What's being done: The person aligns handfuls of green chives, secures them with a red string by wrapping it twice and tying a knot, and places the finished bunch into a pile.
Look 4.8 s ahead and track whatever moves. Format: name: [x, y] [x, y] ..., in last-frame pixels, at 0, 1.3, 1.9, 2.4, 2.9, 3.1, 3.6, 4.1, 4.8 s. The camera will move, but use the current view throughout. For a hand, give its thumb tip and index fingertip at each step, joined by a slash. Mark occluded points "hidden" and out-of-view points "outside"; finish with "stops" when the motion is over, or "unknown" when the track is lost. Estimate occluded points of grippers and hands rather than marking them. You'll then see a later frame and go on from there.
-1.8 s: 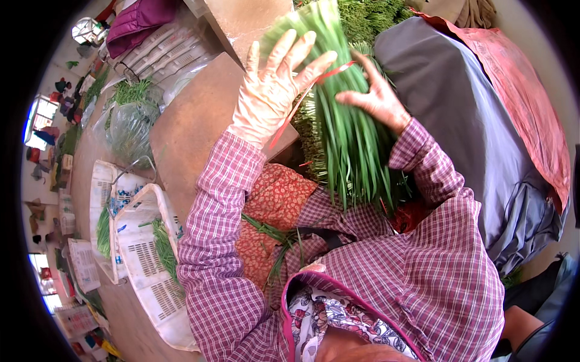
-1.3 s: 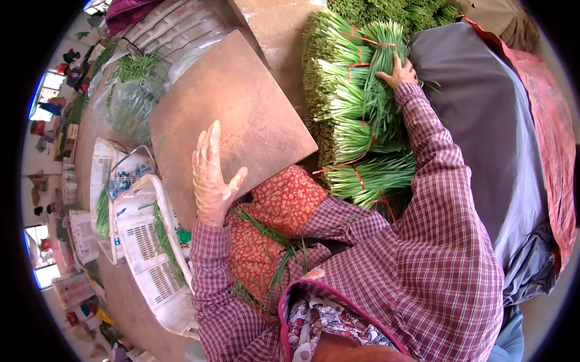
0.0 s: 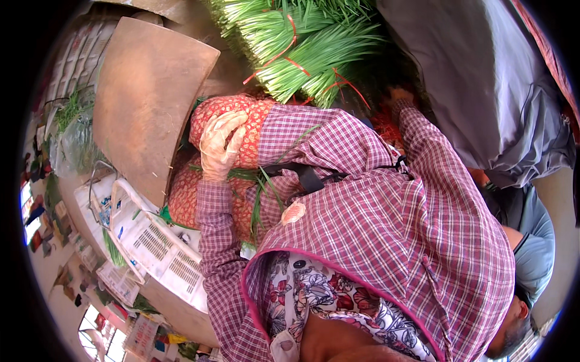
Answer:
white plastic basket of chives: [159, 249] [159, 249] [183, 234] [196, 254] [199, 271] [198, 275] [188, 287] [172, 278] [172, 278]
handful of loose green chives: hidden hidden hidden hidden [219, 235] [225, 238] [199, 254] [197, 250] [158, 267]
left hand: [244, 129]/[245, 118] [188, 285]/[177, 272] [224, 302]/[224, 315] [223, 303]/[223, 321] [220, 303]/[222, 321] [220, 302]/[222, 320] [216, 305]/[209, 327] [207, 234]/[193, 237] [189, 257]/[181, 249]
right hand: [387, 102]/[389, 90] [119, 32]/[120, 21] [166, 276]/[163, 274] [235, 254]/[228, 263] [253, 244]/[241, 262] [253, 246]/[246, 259] [201, 265]/[196, 268] [198, 269]/[192, 272] [135, 307]/[131, 303]

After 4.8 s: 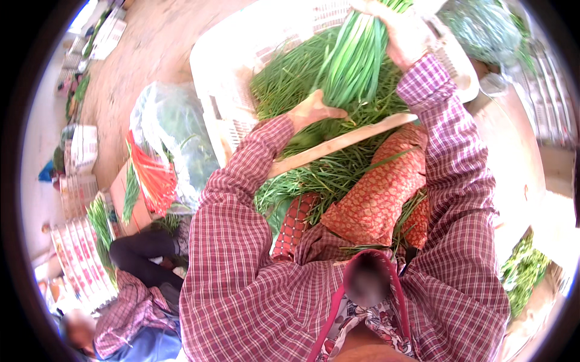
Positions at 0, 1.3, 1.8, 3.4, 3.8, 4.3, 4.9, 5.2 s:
handful of loose green chives: [356, 59] [382, 170] [339, 151] [297, 162] [275, 160] [286, 144] [308, 160] [286, 161]
left hand: [349, 114]/[352, 97] [379, 212]/[381, 180] [323, 178]/[327, 144] [301, 185]/[308, 177] [283, 180]/[283, 155] [295, 167]/[282, 139] [298, 165]/[299, 130] [262, 162]/[273, 129]
right hand: [366, 2]/outside [490, 157]/[480, 102] [564, 160]/[553, 152] [371, 186]/[368, 133] [525, 174]/[505, 182] [385, 196]/[390, 179] [401, 153]/[404, 139] [462, 135]/[463, 129]

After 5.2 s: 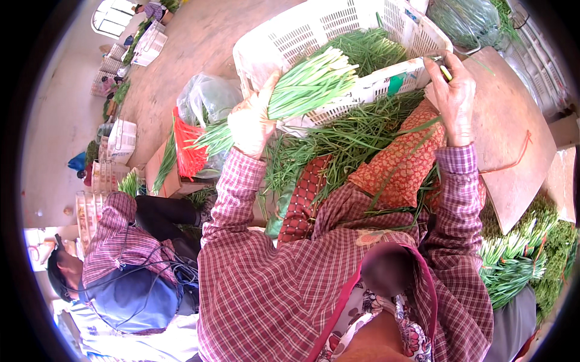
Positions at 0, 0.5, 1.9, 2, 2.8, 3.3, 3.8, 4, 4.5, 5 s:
handful of loose green chives: [288, 98] [297, 97] [277, 90] [279, 88] [287, 93] [303, 110] [307, 115] [308, 115] [306, 115] [292, 111]
left hand: [274, 108]/[279, 73] [272, 109]/[291, 66] [271, 99]/[266, 76] [270, 98]/[265, 75] [288, 120]/[289, 95] [309, 139]/[323, 122] [311, 143]/[329, 124] [313, 143]/[329, 119] [313, 142]/[324, 125] [300, 131]/[307, 123]
right hand: [422, 60]/[424, 58] [364, 68]/[374, 72] [427, 83]/[420, 78] [403, 93]/[400, 87] [410, 75]/[416, 72] [376, 64]/[369, 58] [442, 36]/[425, 35] [456, 38]/[433, 36] [474, 33]/[455, 28] [417, 59]/[405, 58]

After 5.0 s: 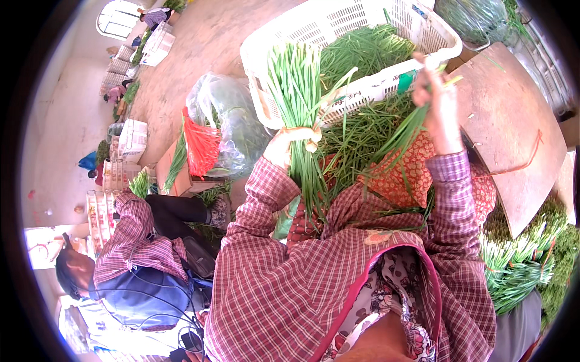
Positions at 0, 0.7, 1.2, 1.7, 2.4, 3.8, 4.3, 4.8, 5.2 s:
handful of loose green chives: [301, 113] [294, 121] [293, 121] [286, 123] [319, 136] [313, 127] [300, 131] stops
left hand: [309, 132]/[316, 125] [288, 148]/[324, 122] [288, 150]/[323, 117] [278, 147]/[316, 118] [296, 148]/[336, 141] [309, 156]/[345, 124] [290, 165]/[330, 131] [289, 171]/[329, 139] [289, 168]/[331, 137]
right hand: [425, 60]/[412, 58] [416, 47]/[404, 44] [337, 113]/[343, 110] [372, 113]/[376, 108] [337, 123]/[338, 115] [330, 55]/[328, 57] [355, 71]/[362, 77] [355, 60]/[370, 70] [343, 73]/[343, 74]

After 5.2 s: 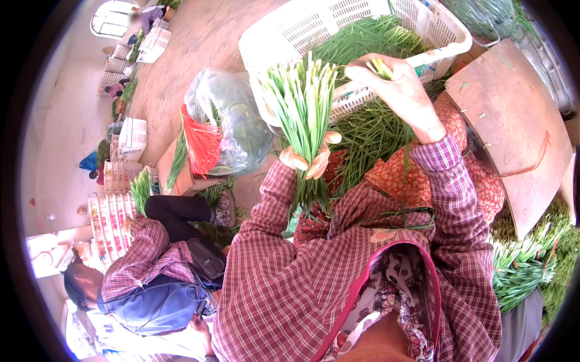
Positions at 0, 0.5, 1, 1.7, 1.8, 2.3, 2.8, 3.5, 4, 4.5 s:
handful of loose green chives: [306, 132] [299, 127] [304, 125] [332, 117] [339, 116] [413, 146] [405, 159] [406, 159] [402, 156] [414, 160]
left hand: [296, 169]/[338, 137] [301, 160]/[330, 123] [314, 154]/[328, 117] [346, 139]/[341, 113] [355, 139]/[350, 111] [426, 182]/[429, 154] [411, 135]/[389, 82] [403, 113]/[399, 92] [394, 105]/[390, 90] [345, 84]/[357, 67]
right hand: [352, 75]/[351, 75] [366, 91]/[361, 75] [358, 91]/[357, 63] [395, 61]/[387, 60] [395, 57]/[380, 61] [426, 87]/[408, 77] [397, 102]/[404, 78] [405, 98]/[406, 84] [410, 91]/[412, 79] [418, 102]/[415, 66]

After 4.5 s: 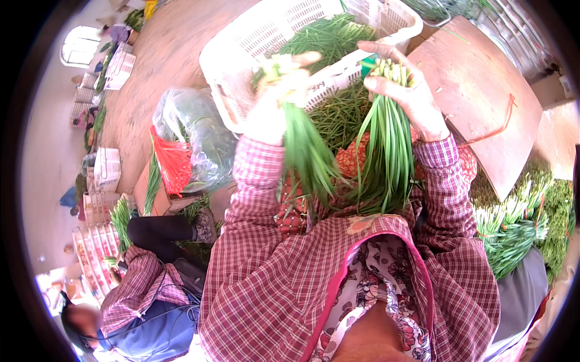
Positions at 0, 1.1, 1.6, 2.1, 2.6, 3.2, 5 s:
handful of loose green chives: [376, 140] [355, 137] [355, 153] [362, 165] [344, 156] [254, 70] [249, 58]
left hand: [296, 78]/[308, 61] [326, 81]/[339, 56] [343, 118]/[361, 99] [333, 128]/[366, 115] [322, 92]/[339, 90] [156, 45]/[157, 39] [165, 37]/[169, 43]
right hand: [370, 82]/[364, 49] [341, 73]/[336, 58] [321, 92]/[327, 34] [327, 114]/[319, 106] [303, 80]/[290, 54] [376, 105]/[364, 97] [321, 58]/[322, 59]

